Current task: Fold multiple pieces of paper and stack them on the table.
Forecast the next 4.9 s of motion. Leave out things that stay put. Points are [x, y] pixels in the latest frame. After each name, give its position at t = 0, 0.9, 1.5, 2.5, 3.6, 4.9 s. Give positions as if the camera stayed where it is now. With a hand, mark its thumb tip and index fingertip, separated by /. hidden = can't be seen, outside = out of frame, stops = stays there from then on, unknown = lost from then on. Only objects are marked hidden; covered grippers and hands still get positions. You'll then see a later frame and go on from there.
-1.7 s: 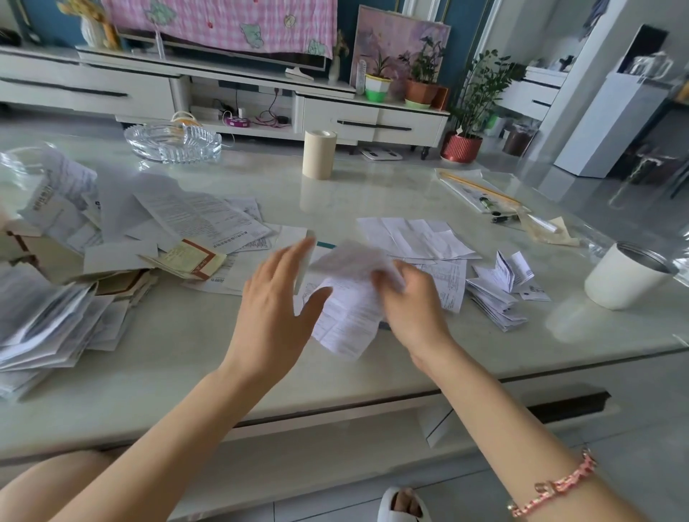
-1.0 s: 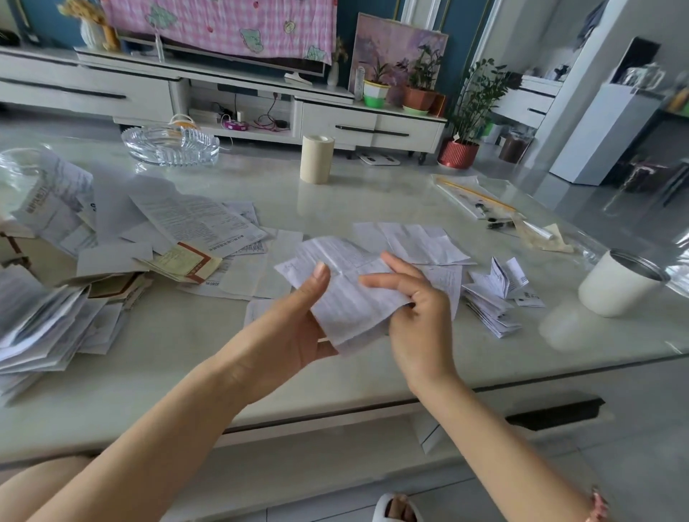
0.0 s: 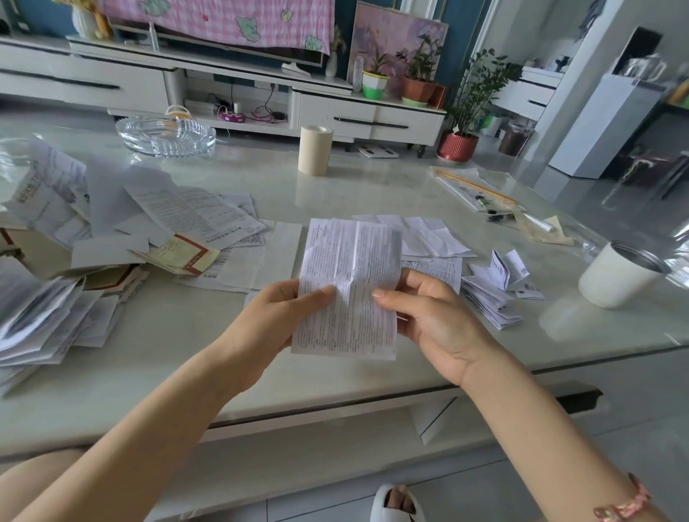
white printed leaflet: [348, 288] [356, 307] [376, 327] [508, 275] [525, 261] [525, 261]
small white paper slip: [259, 305] [259, 305] [259, 305] [295, 305] [319, 311] [495, 274]
left hand: [332, 290]/[346, 296] [329, 286]/[328, 240] [368, 324]/[368, 304] [309, 302]/[311, 278] [305, 287]/[323, 282] [318, 316]/[337, 319]
right hand: [371, 295]/[365, 280] [356, 306]/[361, 274] [370, 298]/[369, 280] [498, 289]/[509, 287] [322, 309]/[326, 309] [524, 275]/[534, 278]

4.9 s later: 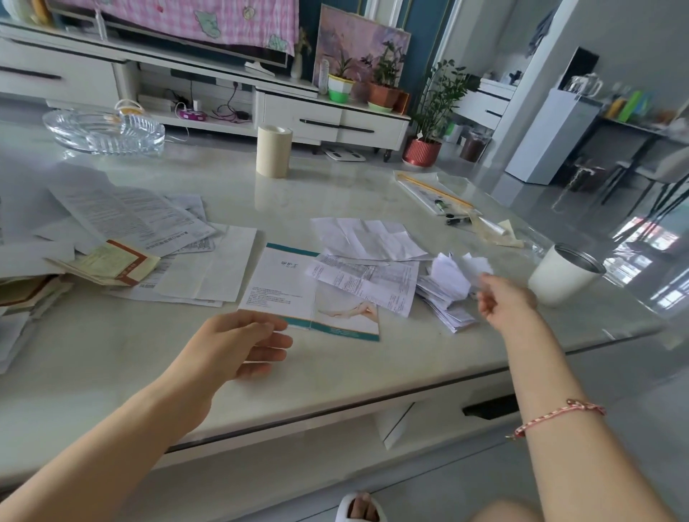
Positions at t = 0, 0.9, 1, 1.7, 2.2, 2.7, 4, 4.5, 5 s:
small paper slip with red mark: hidden hidden hidden hidden hidden [360, 279] [296, 296] [303, 318] [297, 333]
left hand: [267, 326]/[287, 329] [271, 332]/[291, 337] [270, 332]/[289, 335] [268, 329]/[286, 333] [267, 325]/[286, 328] [267, 323]/[286, 328] [271, 297]/[291, 306] [265, 304]/[290, 307] [283, 311]/[290, 325]
right hand: [477, 277]/[486, 281] [428, 292]/[427, 279] [434, 290]/[435, 279] [439, 285]/[447, 276] [484, 269]/[471, 244] [352, 284]/[360, 263] [328, 287]/[335, 265] [316, 313]/[308, 302] [316, 311]/[293, 317]

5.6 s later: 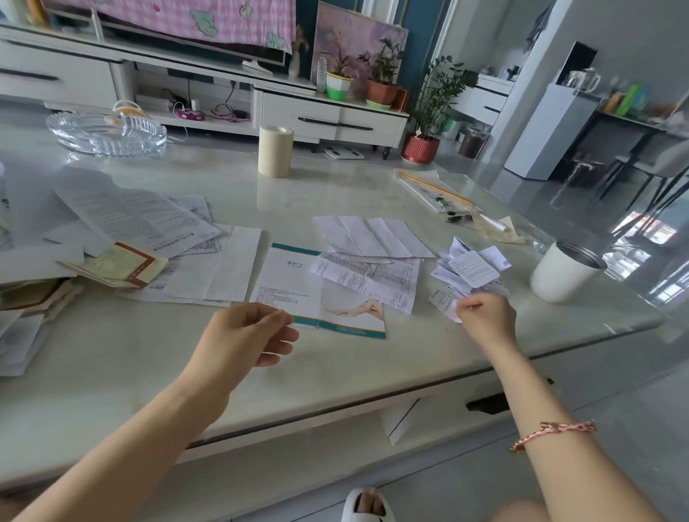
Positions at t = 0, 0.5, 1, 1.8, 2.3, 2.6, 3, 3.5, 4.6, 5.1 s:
small paper slip with red mark: [450, 302] [459, 291] stops
creased white instruction sheet: [372, 237] [372, 237] [372, 237] [337, 219] [221, 237] [249, 261] [280, 281] [290, 275] [304, 313] [305, 349]
left hand: [282, 313]/[295, 323] [277, 310]/[294, 316] [259, 294]/[277, 297] [265, 276]/[281, 288] [212, 234]/[255, 244] [269, 274]/[267, 238] [254, 271]/[265, 242] [265, 285]/[250, 229] [312, 319]/[320, 292] [298, 329]/[310, 349]
right hand: [466, 315]/[455, 319] [380, 260]/[376, 256] [343, 263]/[348, 265] [327, 223]/[325, 210] [258, 290]/[239, 267] [295, 256]/[313, 247] [290, 287]/[285, 277] [304, 278]/[303, 254] [302, 299]/[298, 285] [299, 310]/[299, 318]

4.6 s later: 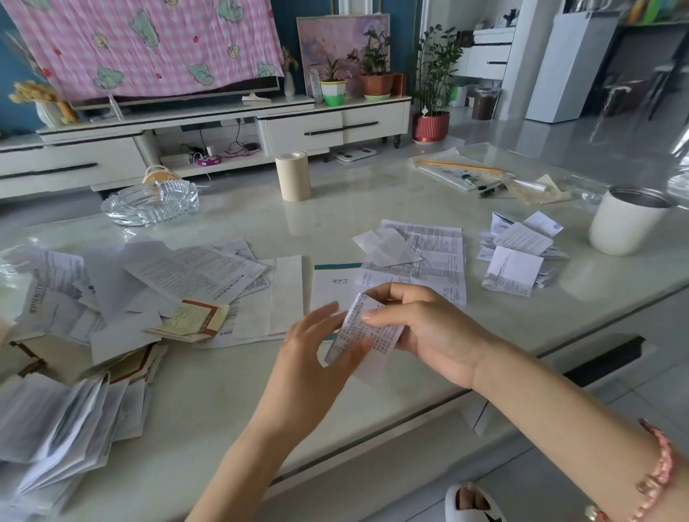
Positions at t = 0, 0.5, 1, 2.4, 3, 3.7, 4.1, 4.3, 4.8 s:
creased white instruction sheet: [366, 334] [375, 367] [408, 291] [507, 272] stops
small thin printed slip: [384, 246] [384, 246] [384, 246] [385, 240] [321, 303] [339, 333] [341, 343] [368, 328] [507, 296]
left hand: [373, 336]/[375, 309] [361, 347]/[378, 364] [363, 336]/[368, 338] [326, 327]/[344, 325] [326, 304]/[345, 294] [300, 297]/[348, 314] [327, 321]/[340, 328] [333, 327]/[350, 332] [330, 333]/[350, 335]
right hand: [359, 319]/[352, 306] [359, 329]/[361, 337] [423, 271]/[430, 284] [384, 276]/[381, 259] [332, 298]/[329, 263] [363, 320]/[349, 315] [356, 323]/[340, 324] [383, 315]/[371, 307] [511, 296]/[510, 290]

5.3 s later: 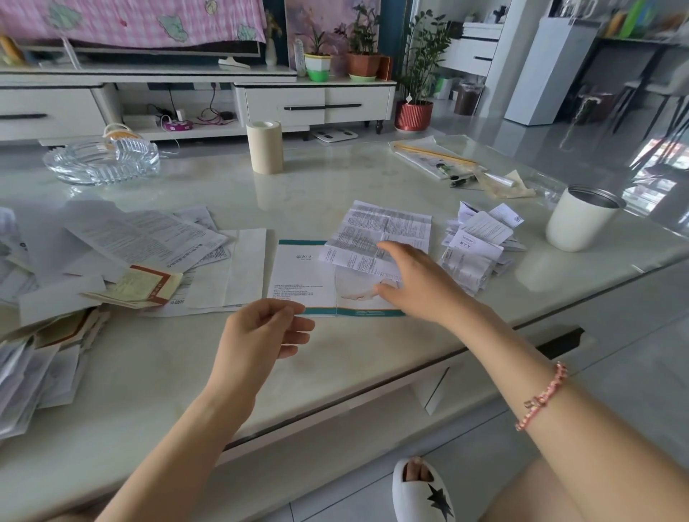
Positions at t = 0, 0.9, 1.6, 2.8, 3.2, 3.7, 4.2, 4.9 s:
large densely printed leaflet: [379, 239] [265, 300] [284, 271] [314, 266] [306, 299] [310, 294] [308, 323] [289, 326]
left hand: [285, 307]/[306, 309] [248, 304]/[257, 294] [253, 294]/[263, 276] [258, 243]/[290, 232] [274, 259]/[328, 275] [267, 270]/[276, 279] [229, 286]/[226, 308] [229, 290]/[238, 293]
right hand: [375, 282]/[377, 241] [319, 276]/[311, 267] [366, 261]/[340, 257] [349, 234]/[323, 239] [321, 256]/[306, 262] [356, 237]/[353, 237] [365, 276]/[363, 273] [295, 301]/[314, 304]

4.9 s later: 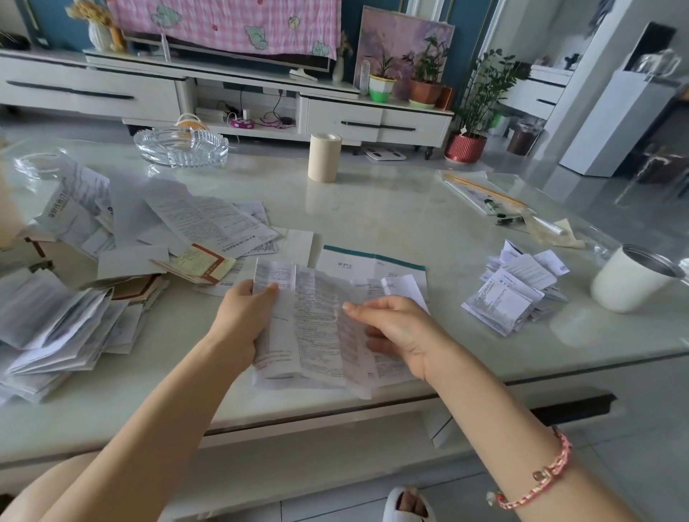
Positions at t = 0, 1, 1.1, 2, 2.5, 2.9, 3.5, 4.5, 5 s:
large densely printed leaflet: [328, 326] [375, 327] [374, 329] [372, 310] [324, 303] [359, 307] [361, 339] [363, 318] [431, 338]
left hand: [277, 282]/[284, 287] [358, 323]/[356, 297] [355, 340]/[353, 310] [319, 307]/[322, 295] [288, 249]/[362, 271] [348, 295]/[362, 296] [363, 328]/[362, 327] [362, 272]/[367, 299] [425, 242]/[404, 296]
right hand: [336, 305]/[350, 311] [407, 315]/[431, 316] [403, 317]/[423, 309] [407, 294]/[409, 287] [314, 322]/[317, 285] [370, 308]/[358, 296] [383, 303]/[361, 293] [335, 329]/[332, 334] [414, 320]/[414, 352]

